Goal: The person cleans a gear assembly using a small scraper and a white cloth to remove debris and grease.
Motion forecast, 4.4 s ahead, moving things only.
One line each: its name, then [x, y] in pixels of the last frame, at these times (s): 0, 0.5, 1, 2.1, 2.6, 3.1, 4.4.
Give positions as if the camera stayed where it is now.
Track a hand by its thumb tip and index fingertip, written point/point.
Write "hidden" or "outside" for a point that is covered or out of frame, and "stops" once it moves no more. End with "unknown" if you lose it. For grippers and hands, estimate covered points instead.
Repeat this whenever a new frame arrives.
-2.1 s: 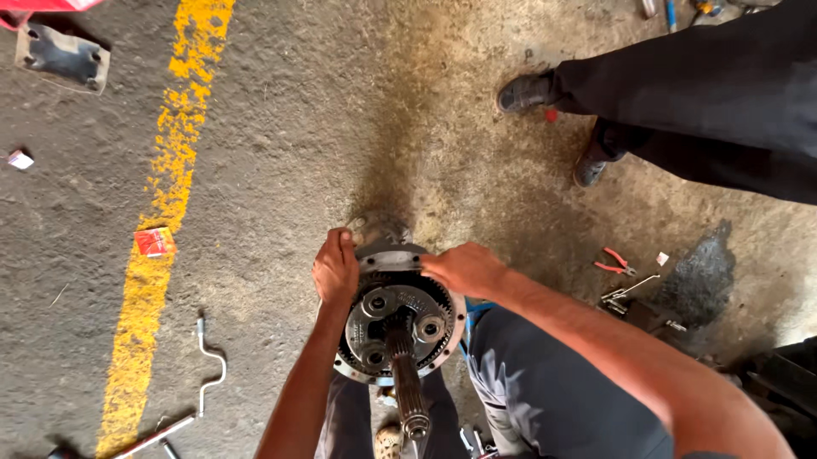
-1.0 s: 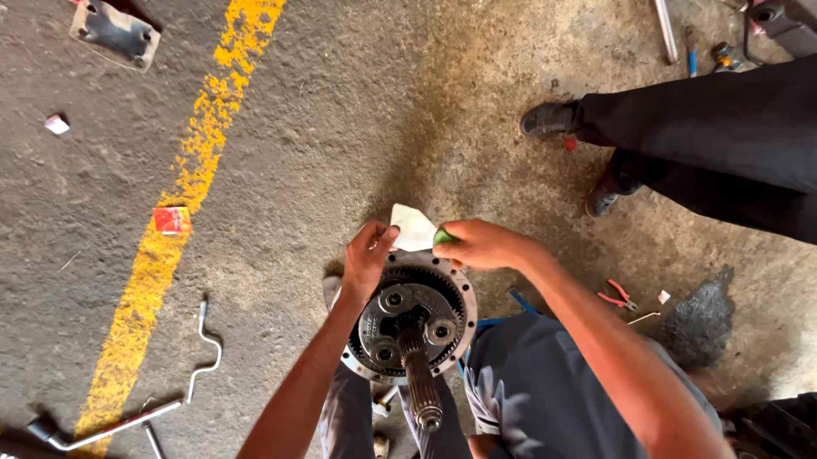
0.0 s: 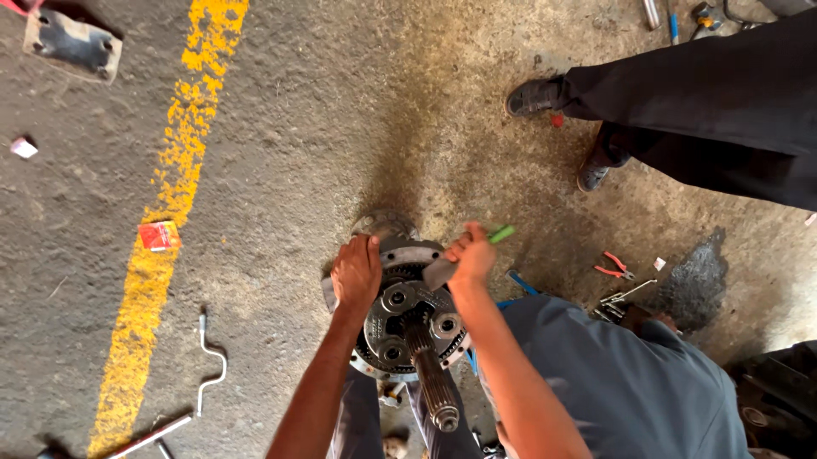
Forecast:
green-handled metal scraper: [465, 254] [467, 246] [483, 260] [429, 257] [446, 240] [429, 243] [421, 236]
left hand: [374, 239]/[369, 247] [374, 239]/[369, 249] [373, 240]/[368, 250] [371, 243]/[368, 249] [361, 239]/[362, 244] [368, 244]/[364, 235] [357, 244]/[357, 245]
right hand: [479, 224]/[474, 228] [467, 216]/[459, 221] [470, 261]/[468, 252] [428, 257]/[427, 257] [425, 248]/[424, 251] [412, 246]/[413, 247] [401, 233]/[400, 242]

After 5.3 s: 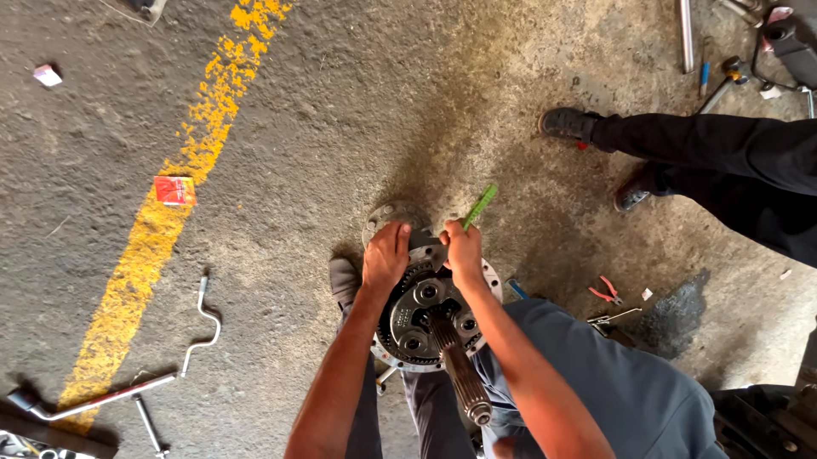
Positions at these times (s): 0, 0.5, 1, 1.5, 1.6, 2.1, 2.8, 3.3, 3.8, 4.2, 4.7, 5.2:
green-handled metal scraper: [463, 228] [433, 231] [449, 233] [431, 231] [415, 238] [373, 258] [358, 261] [361, 267] [355, 293] [373, 322] [407, 371] [385, 358]
left hand: [403, 226]/[401, 229] [400, 224]/[402, 229] [399, 225]/[404, 230] [372, 229]/[385, 228] [370, 239]/[383, 237] [357, 263]/[371, 261] [351, 269]/[361, 251] [355, 279]/[360, 274] [348, 299]/[352, 281] [329, 316]/[342, 305] [372, 338]/[378, 344] [385, 338]/[385, 347]
right hand: [445, 225]/[440, 228] [433, 226]/[429, 232] [435, 231]/[430, 240] [406, 237]/[405, 254] [399, 239]/[398, 259] [367, 259]/[376, 278] [360, 275]/[362, 279] [369, 287]/[373, 288] [364, 307]/[362, 297] [344, 331]/[354, 318] [424, 377]/[416, 352] [382, 380]/[388, 354]

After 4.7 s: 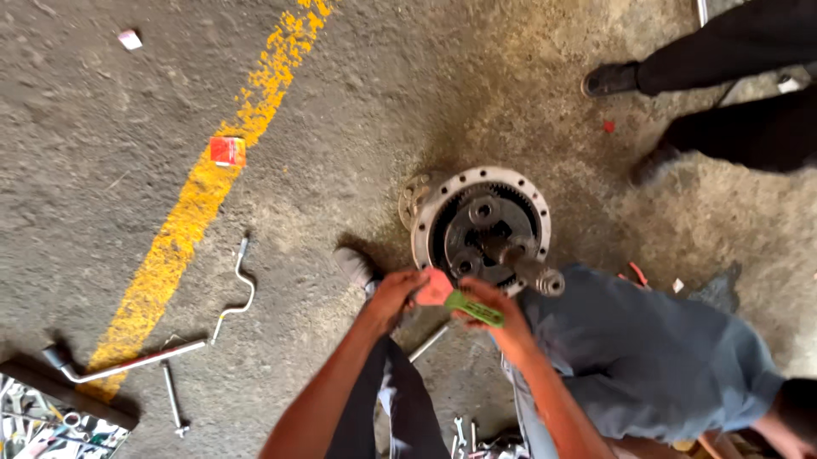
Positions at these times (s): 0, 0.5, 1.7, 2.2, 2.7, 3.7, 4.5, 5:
green-handled metal scraper: [457, 300] [432, 294] [425, 288] [427, 289] [426, 291] [430, 276] [434, 285] [449, 310]
left hand: [420, 273]/[425, 281] [431, 275]/[430, 289] [427, 300]/[423, 287] [426, 293]/[421, 301] [428, 293]/[423, 298] [430, 285]/[426, 276] [436, 285]/[434, 275] [450, 314]/[450, 313]
right hand: [477, 295]/[465, 279] [432, 312]/[437, 285] [423, 309]/[433, 287] [425, 304]/[432, 282] [423, 304]/[429, 282] [418, 297]/[427, 279] [425, 287]/[433, 270] [439, 325]/[444, 306]

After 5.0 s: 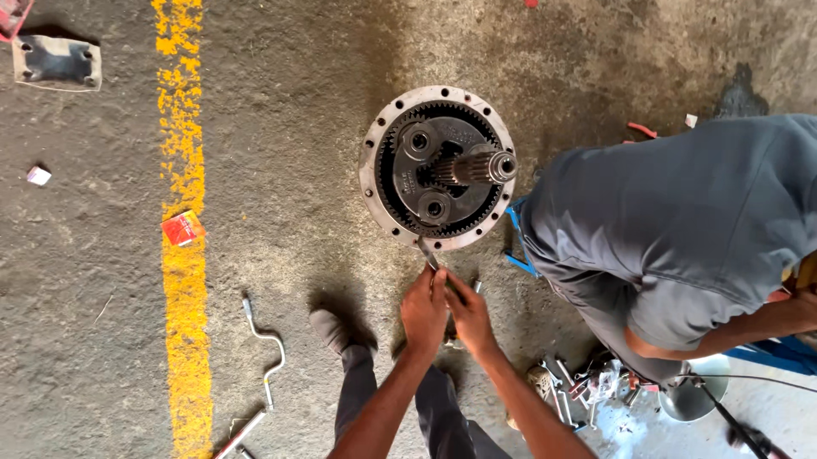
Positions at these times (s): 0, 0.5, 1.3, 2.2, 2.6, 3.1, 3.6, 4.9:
green-handled metal scraper: [438, 269] [454, 267] [464, 271] [505, 235] [523, 156] [540, 124] [544, 155] [552, 145]
left hand: [437, 273]/[440, 273] [453, 270]/[452, 276] [460, 262]/[459, 259] [416, 118]/[418, 101] [423, 120]/[422, 100] [430, 113]/[429, 96] [431, 108]/[430, 94] [431, 123]/[435, 103]
right hand: [435, 290]/[434, 269] [456, 286]/[454, 264] [479, 285]/[479, 266] [509, 230]/[503, 223] [524, 160]/[515, 147] [540, 138]/[532, 127] [540, 172]/[530, 146] [544, 164]/[535, 140]

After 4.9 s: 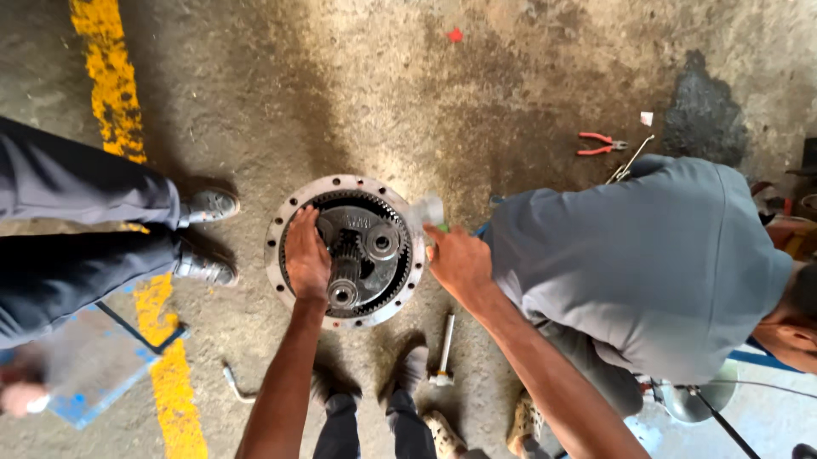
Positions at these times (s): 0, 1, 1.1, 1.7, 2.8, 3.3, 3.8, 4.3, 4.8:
green-handled metal scraper: [439, 227] [424, 207] [421, 204] [398, 181] [400, 175] [402, 188] [404, 185] [411, 199] [403, 192]
right hand: [433, 249]/[422, 225] [435, 231]/[418, 214] [436, 231]/[418, 214] [402, 195]/[375, 184] [404, 180]/[408, 170] [406, 184]/[411, 191] [412, 194]/[415, 184] [408, 203]/[413, 208] [406, 200]/[407, 193]

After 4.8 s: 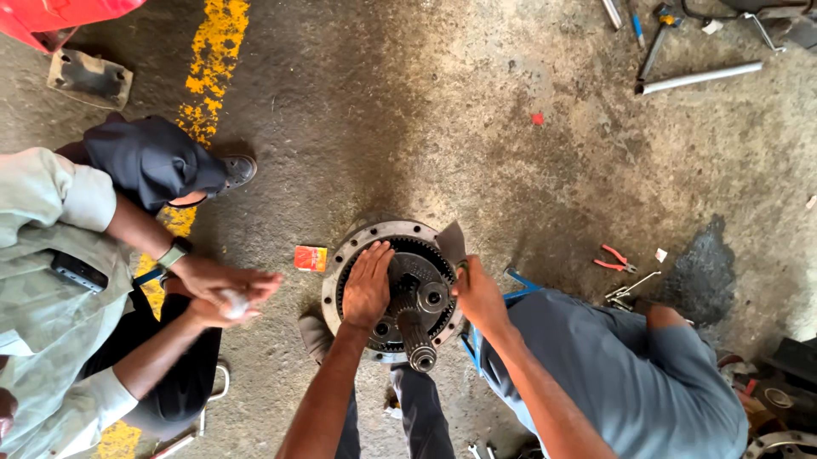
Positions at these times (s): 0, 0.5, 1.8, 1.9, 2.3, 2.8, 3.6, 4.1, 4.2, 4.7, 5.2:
green-handled metal scraper: [460, 261] [471, 245] [452, 221] [432, 215] [441, 213] [393, 217] [366, 218] [361, 226] [356, 226] [337, 249] [342, 249]
right hand: [460, 271]/[461, 264] [475, 255]/[473, 251] [434, 220]/[447, 218] [431, 217]/[443, 220] [423, 214]/[441, 212] [387, 220]/[405, 216] [364, 225]/[380, 212] [352, 241]/[361, 228] [351, 245]/[361, 232] [343, 252]/[351, 242] [342, 251]/[339, 243]

